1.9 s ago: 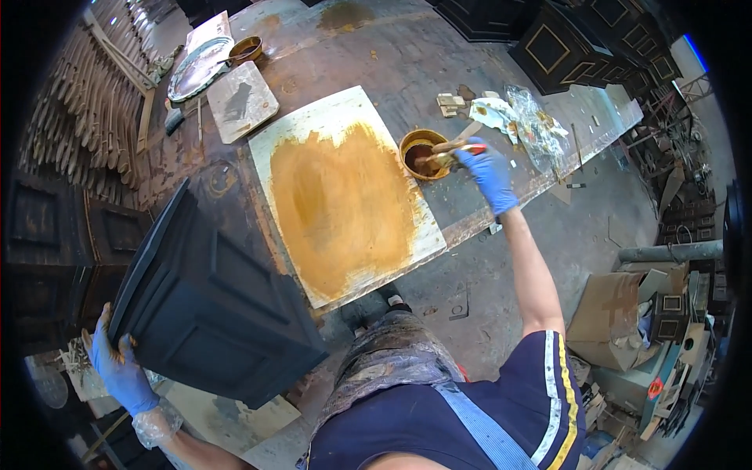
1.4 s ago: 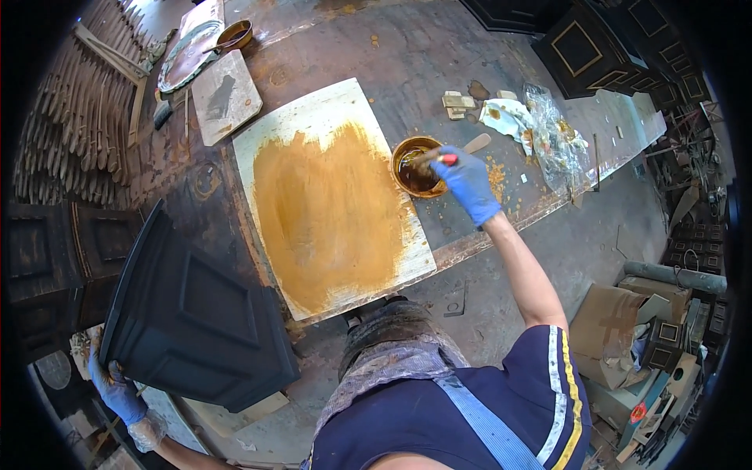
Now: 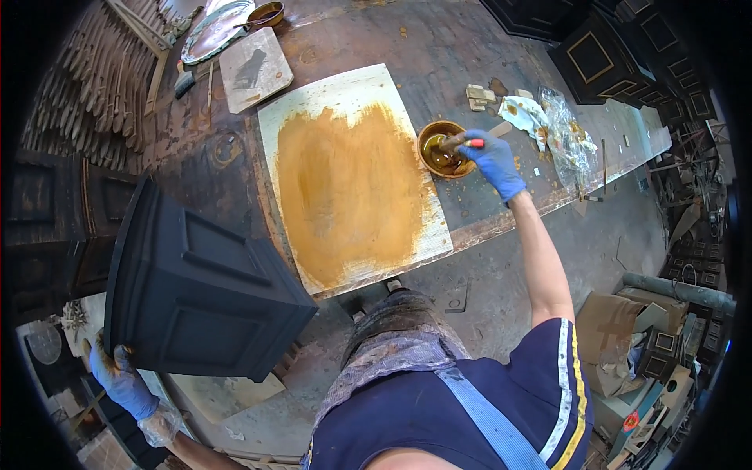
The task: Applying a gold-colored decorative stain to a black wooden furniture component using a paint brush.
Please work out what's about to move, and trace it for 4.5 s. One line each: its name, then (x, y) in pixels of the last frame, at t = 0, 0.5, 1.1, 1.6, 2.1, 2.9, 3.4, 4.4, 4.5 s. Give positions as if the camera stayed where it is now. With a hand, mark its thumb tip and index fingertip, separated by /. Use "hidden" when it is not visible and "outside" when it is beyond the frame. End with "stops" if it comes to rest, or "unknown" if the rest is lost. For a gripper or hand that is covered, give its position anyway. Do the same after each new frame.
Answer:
black wooden paneled planter box: (200, 288) (198, 283) (197, 280) (189, 290) (177, 294) (175, 283) (163, 304) stops
paint brush with red-tipped handle: (458, 142) (449, 148) (463, 158) (494, 179) (349, 171) (322, 121) (277, 178) (117, 283) (114, 290)
left hand: (112, 344)/(92, 336) (106, 326)/(96, 314) (104, 319)/(89, 297) (100, 326)/(84, 304) (110, 342)/(91, 322) (98, 336)/(87, 310) (83, 326)/(96, 283) (83, 316)/(96, 275) (82, 314)/(96, 273)
right hand: (460, 146)/(459, 137) (453, 153)/(456, 141) (465, 163)/(470, 151) (516, 178)/(506, 174) (353, 150)/(353, 153) (321, 121)/(319, 120) (300, 149)/(286, 142) (113, 262)/(115, 238) (110, 276)/(111, 252)

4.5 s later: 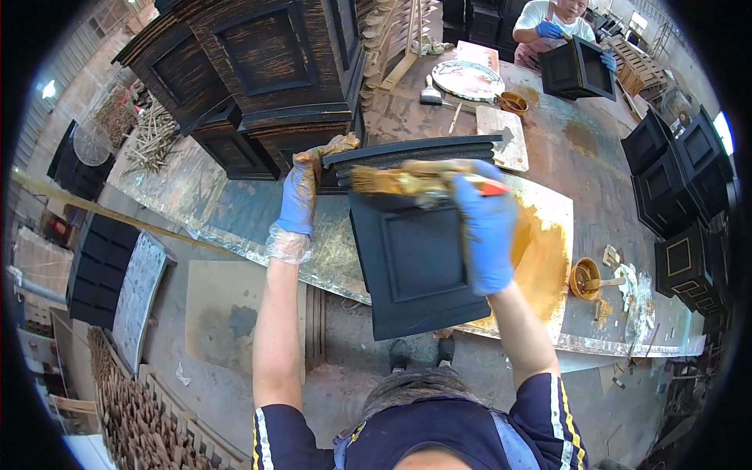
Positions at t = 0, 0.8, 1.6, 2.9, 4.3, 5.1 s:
black wooden paneled planter box: (418, 233) (416, 233) (416, 232) (417, 236) (444, 249) (450, 255)
paint brush with red-tipped handle: (425, 183) (395, 177) (557, 177) (506, 189) (484, 255) (471, 280)
left hand: (304, 154)/(334, 146) (302, 154)/(323, 154) (297, 153)/(323, 146) (304, 152)/(322, 149) (341, 320)/(345, 259) (353, 338)/(354, 278)
right hand: (467, 177)/(469, 165) (423, 167)/(427, 156) (568, 177)/(568, 165) (562, 188)/(544, 169) (506, 272)/(508, 249) (508, 302)/(513, 275)

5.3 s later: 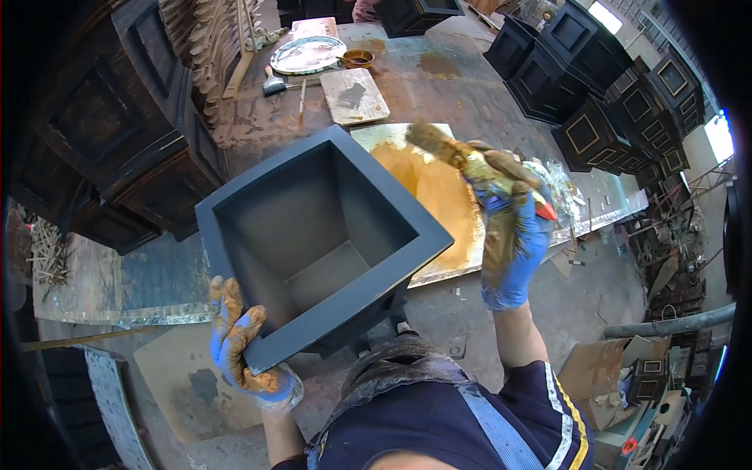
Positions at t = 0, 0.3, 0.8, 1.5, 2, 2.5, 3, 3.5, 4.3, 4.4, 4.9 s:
black wooden paneled planter box: (320, 244) (319, 255) (325, 244) (291, 223) stops
paint brush with red-tipped handle: (482, 170) (398, 216) (481, 150) (317, 187) (311, 133) (398, 127) (356, 190) (258, 170) (344, 125) (384, 113) (270, 196)
left hand: (273, 373)/(254, 314) (273, 386)/(254, 325) (303, 354)/(273, 306) (169, 188)/(183, 168) (169, 175)/(183, 166) (171, 188)/(186, 171) (175, 181)/(181, 170) (162, 181)/(185, 165) (152, 186)/(184, 163) (150, 188)/(179, 167) (155, 183)/(183, 166)
right hand: (512, 193)/(514, 170) (387, 232)/(358, 178) (473, 169)/(474, 136) (358, 163)/(343, 154) (343, 117)/(339, 107) (451, 105)/(415, 97) (424, 147)/(383, 169) (285, 168)/(279, 143) (391, 116)/(380, 102) (419, 112)/(406, 99) (304, 185)/(295, 163)

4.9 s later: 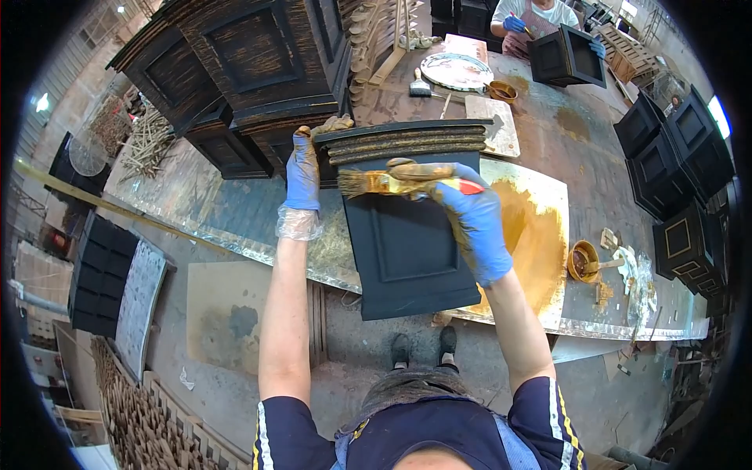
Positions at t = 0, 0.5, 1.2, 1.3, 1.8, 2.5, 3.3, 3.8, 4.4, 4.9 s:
black wooden paneled planter box: (411, 215) (410, 215) (406, 214) (409, 215) (408, 213) (404, 217) (401, 211) (392, 211) (395, 210) (397, 205)
paint brush with red-tipped handle: (405, 184) (396, 178) (534, 182) (490, 184) (415, 180) (524, 203) (437, 294) (502, 300) (515, 291) (407, 310)
left hand: (297, 130)/(325, 127) (297, 130)/(323, 128) (289, 134)/(319, 128) (290, 133)/(317, 129) (297, 125)/(323, 128) (290, 133)/(309, 123) (289, 139)/(288, 128) (280, 142)/(277, 130) (277, 127)/(286, 119) (275, 124)/(274, 112)
right hand: (439, 188)/(437, 167) (421, 181)/(421, 162) (562, 193)/(551, 176) (522, 190)/(512, 174) (438, 179)/(437, 161) (561, 215)/(543, 199) (455, 304)/(454, 291) (524, 311)/(524, 301) (534, 302)/(532, 290) (421, 320)/(423, 305)

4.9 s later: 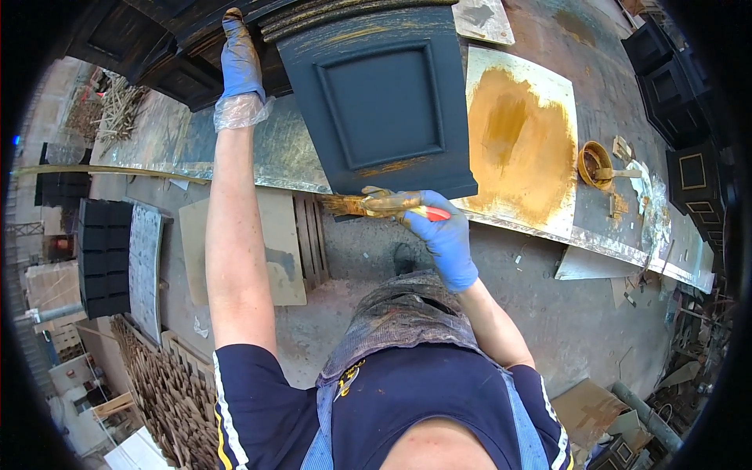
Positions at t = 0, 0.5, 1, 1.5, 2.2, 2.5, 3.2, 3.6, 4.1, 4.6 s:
black wooden paneled planter box: (376, 100) (367, 102) (373, 102) (366, 102) (348, 100) (345, 97) (340, 103) stops
paint brush with red-tipped handle: (385, 207) (540, 204) (418, 210) (418, 229) (523, 209) (452, 190) (503, 185) (482, 189) (512, 178) (511, 167)
left hand: (228, 43)/(225, 32) (232, 63)/(223, 39) (238, 66)/(230, 37) (227, 52)/(226, 33) (189, 55)/(195, 32) (219, 63)/(211, 48) (205, 65)/(197, 54) (212, 62)/(205, 53) (215, 63)/(208, 55) (217, 68)/(204, 52)
right hand: (402, 218)/(405, 201) (563, 219)/(559, 203) (439, 220)/(442, 205) (438, 241)/(442, 226) (547, 228)/(551, 212) (476, 195)/(478, 181) (525, 193)/(527, 182) (510, 197)/(512, 184) (538, 190)/(540, 178) (535, 181)/(537, 168)

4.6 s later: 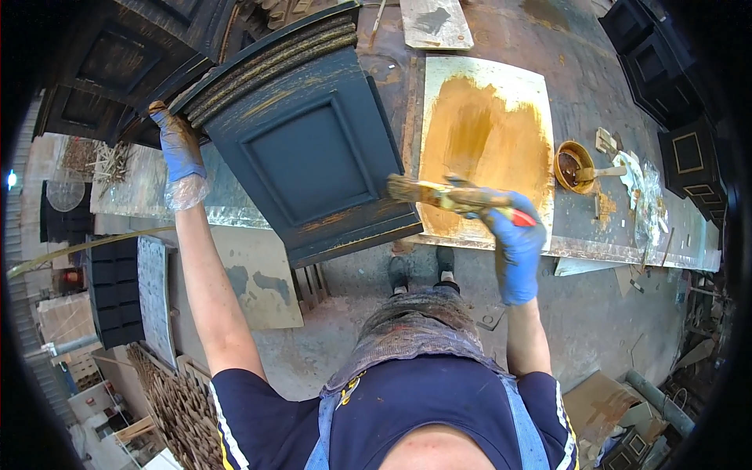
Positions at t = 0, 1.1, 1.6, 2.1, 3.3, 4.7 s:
black wooden paneled planter box: (301, 141) (307, 150) (312, 148) (313, 147) (317, 148) (257, 217)
paint brush with red-tipped handle: (461, 200) (494, 158) (476, 144) (436, 127) (413, 76) (524, 129)
left hand: (183, 126)/(169, 112) (154, 147)/(169, 115) (162, 115)/(192, 109) (166, 112)/(194, 100) (171, 109)/(196, 99) (178, 261)/(186, 254)
right hand: (487, 212)/(491, 196) (512, 169)/(516, 152) (496, 158)/(504, 139) (468, 140)/(477, 122) (443, 82)/(452, 60) (566, 139)/(550, 121)

